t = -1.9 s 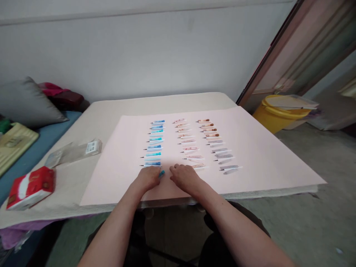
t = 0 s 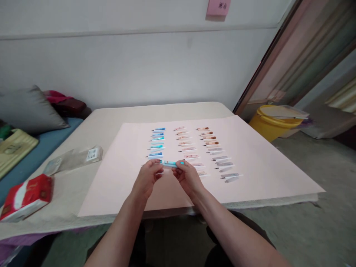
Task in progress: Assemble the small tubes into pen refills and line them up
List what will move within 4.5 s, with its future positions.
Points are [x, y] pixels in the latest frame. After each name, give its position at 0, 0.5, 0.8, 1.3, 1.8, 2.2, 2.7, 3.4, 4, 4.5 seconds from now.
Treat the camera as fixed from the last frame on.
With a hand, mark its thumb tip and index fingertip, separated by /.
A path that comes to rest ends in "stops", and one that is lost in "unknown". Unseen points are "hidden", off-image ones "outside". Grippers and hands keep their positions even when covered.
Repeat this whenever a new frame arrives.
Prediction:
turquoise pen barrel: [176, 163] [170, 166] [175, 164] [182, 158] [180, 160] [179, 161] [178, 161] [176, 164] stops
pale blue pen tip section: [162, 162] [159, 163] [157, 163] [147, 158] [146, 159] [143, 159] [144, 159] [153, 163] stops
thin clear pen refill: [169, 167] [168, 169] [168, 167] [172, 159] [168, 161] [168, 163] [168, 163] [166, 167] stops
left hand: [162, 164]/[161, 161] [165, 165]/[163, 164] [163, 163]/[162, 162] [143, 158]/[143, 158] [143, 157]/[143, 156] [148, 156]/[147, 156] [150, 157]/[148, 157] [159, 160]/[158, 160] [160, 161]/[160, 163] [162, 162]/[163, 163]
right hand: [176, 162]/[179, 163] [174, 165]/[176, 167] [175, 164]/[177, 165] [182, 157]/[184, 158] [180, 159]/[182, 160] [180, 160]/[181, 161] [178, 162]/[180, 162] [174, 164]/[177, 165] stops

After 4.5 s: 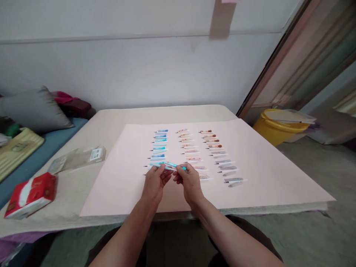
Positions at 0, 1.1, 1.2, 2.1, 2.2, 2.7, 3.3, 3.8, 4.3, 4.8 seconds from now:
turquoise pen barrel: [177, 167] [179, 169] [183, 167] [180, 169] [180, 169] [180, 168] [173, 175] [171, 173] [170, 173] [168, 171]
pale blue pen tip section: [157, 165] [151, 161] [153, 161] [158, 163] [158, 163] [154, 162] [151, 160] [156, 162] [157, 162] [159, 162]
left hand: [166, 164]/[166, 165] [158, 159]/[158, 161] [159, 159]/[159, 161] [166, 163]/[167, 164] [166, 163]/[167, 164] [161, 162]/[162, 162] [158, 161]/[158, 161] [163, 162]/[164, 164] [164, 164]/[165, 165] [166, 164]/[169, 166]
right hand: [178, 166]/[179, 169] [176, 170]/[176, 167] [175, 169]/[178, 171] [171, 170]/[174, 177] [172, 170]/[173, 177] [172, 170]/[173, 175] [169, 178]/[176, 184] [168, 177]/[174, 181] [168, 176]/[175, 182] [170, 172]/[167, 179]

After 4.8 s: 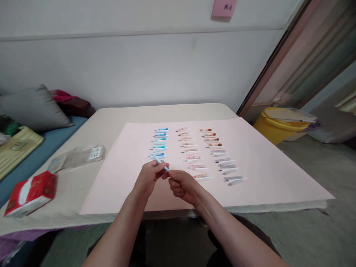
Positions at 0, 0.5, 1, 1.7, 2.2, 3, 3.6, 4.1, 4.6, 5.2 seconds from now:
turquoise pen barrel: [167, 170] [168, 168] [172, 173] [168, 166] [166, 168] [166, 167] [168, 171] [166, 169] [172, 175] [178, 177]
left hand: [165, 162]/[168, 165] [166, 163]/[171, 162] [165, 160]/[171, 158] [162, 160]/[165, 160] [161, 159]/[161, 160] [161, 159]/[159, 164] [162, 160]/[162, 162] [161, 160]/[159, 167] [162, 161]/[163, 164] [165, 162]/[168, 165]
right hand: [169, 171]/[166, 177] [171, 168]/[174, 179] [171, 167]/[168, 173] [171, 168]/[165, 169] [170, 170]/[164, 170] [170, 170]/[165, 172] [170, 168]/[168, 177] [169, 170]/[171, 178] [171, 170]/[170, 178] [180, 162]/[175, 169]

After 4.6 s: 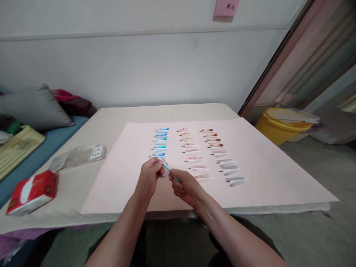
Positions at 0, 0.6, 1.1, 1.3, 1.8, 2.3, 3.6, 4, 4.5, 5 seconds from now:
turquoise pen barrel: [173, 175] [179, 177] [182, 177] [182, 178] [179, 177] [181, 178] [170, 165] [170, 165] stops
pale blue pen tip section: [162, 161] [164, 162] [166, 162] [166, 162] [163, 161] [165, 164] [150, 158] stops
left hand: [163, 161]/[165, 164] [167, 162]/[169, 165] [170, 164]/[172, 167] [170, 164]/[172, 167] [166, 161]/[168, 162] [172, 164]/[172, 166] [154, 157]/[155, 157] stops
right hand: [172, 170]/[172, 178] [181, 162]/[176, 169] [186, 162]/[180, 168] [185, 161]/[179, 167] [181, 163]/[175, 169] [185, 161]/[180, 167] [178, 165]/[176, 173] [179, 164]/[177, 174] [178, 164]/[175, 176] [174, 170]/[173, 174]

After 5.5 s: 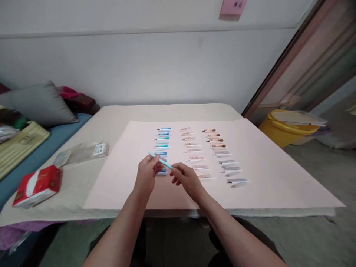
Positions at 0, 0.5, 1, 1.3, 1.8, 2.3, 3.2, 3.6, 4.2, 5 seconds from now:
turquoise pen barrel: [169, 166] [169, 167] [169, 166] [169, 165] [166, 167] [166, 165] [168, 167] [175, 174] [170, 168] [171, 169]
pale blue pen tip section: [155, 156] [160, 159] [159, 158] [159, 156] [148, 153] [148, 153] [154, 155] [163, 159] stops
left hand: [159, 154]/[161, 157] [165, 159]/[167, 162] [163, 158]/[165, 161] [163, 159]/[166, 157] [151, 152]/[152, 152] [152, 152]/[152, 153] [159, 155]/[160, 155] [168, 160]/[171, 158] [165, 159]/[164, 161] [166, 159]/[166, 162]
right hand: [173, 169]/[171, 171] [173, 170]/[173, 177] [173, 169]/[173, 177] [174, 169]/[173, 175] [177, 164]/[171, 170] [175, 167]/[175, 175] [172, 170]/[172, 172] [174, 169]/[173, 178] [173, 172]/[174, 180] [174, 172]/[177, 180]

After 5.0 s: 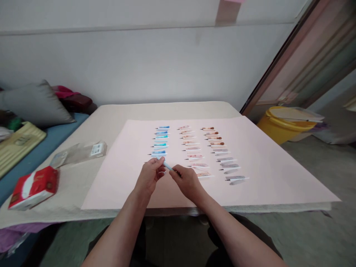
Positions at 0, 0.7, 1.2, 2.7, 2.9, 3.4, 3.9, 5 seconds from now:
turquoise pen barrel: [169, 168] [170, 167] [173, 170] [189, 169] [186, 167] [190, 164] stops
pale blue pen tip section: [160, 161] [160, 162] [151, 161] [151, 159] [154, 161] [150, 159] stops
left hand: [164, 158]/[164, 161] [164, 159]/[162, 162] [152, 156]/[153, 158] [147, 155]/[149, 156] [150, 156]/[152, 157] [147, 154]/[148, 156] [148, 154]/[152, 157] [148, 154]/[152, 158]
right hand: [172, 171]/[175, 179] [175, 170]/[177, 172] [175, 170]/[176, 171] [185, 170]/[185, 174] [179, 167]/[181, 167] [180, 164]/[181, 164] stops

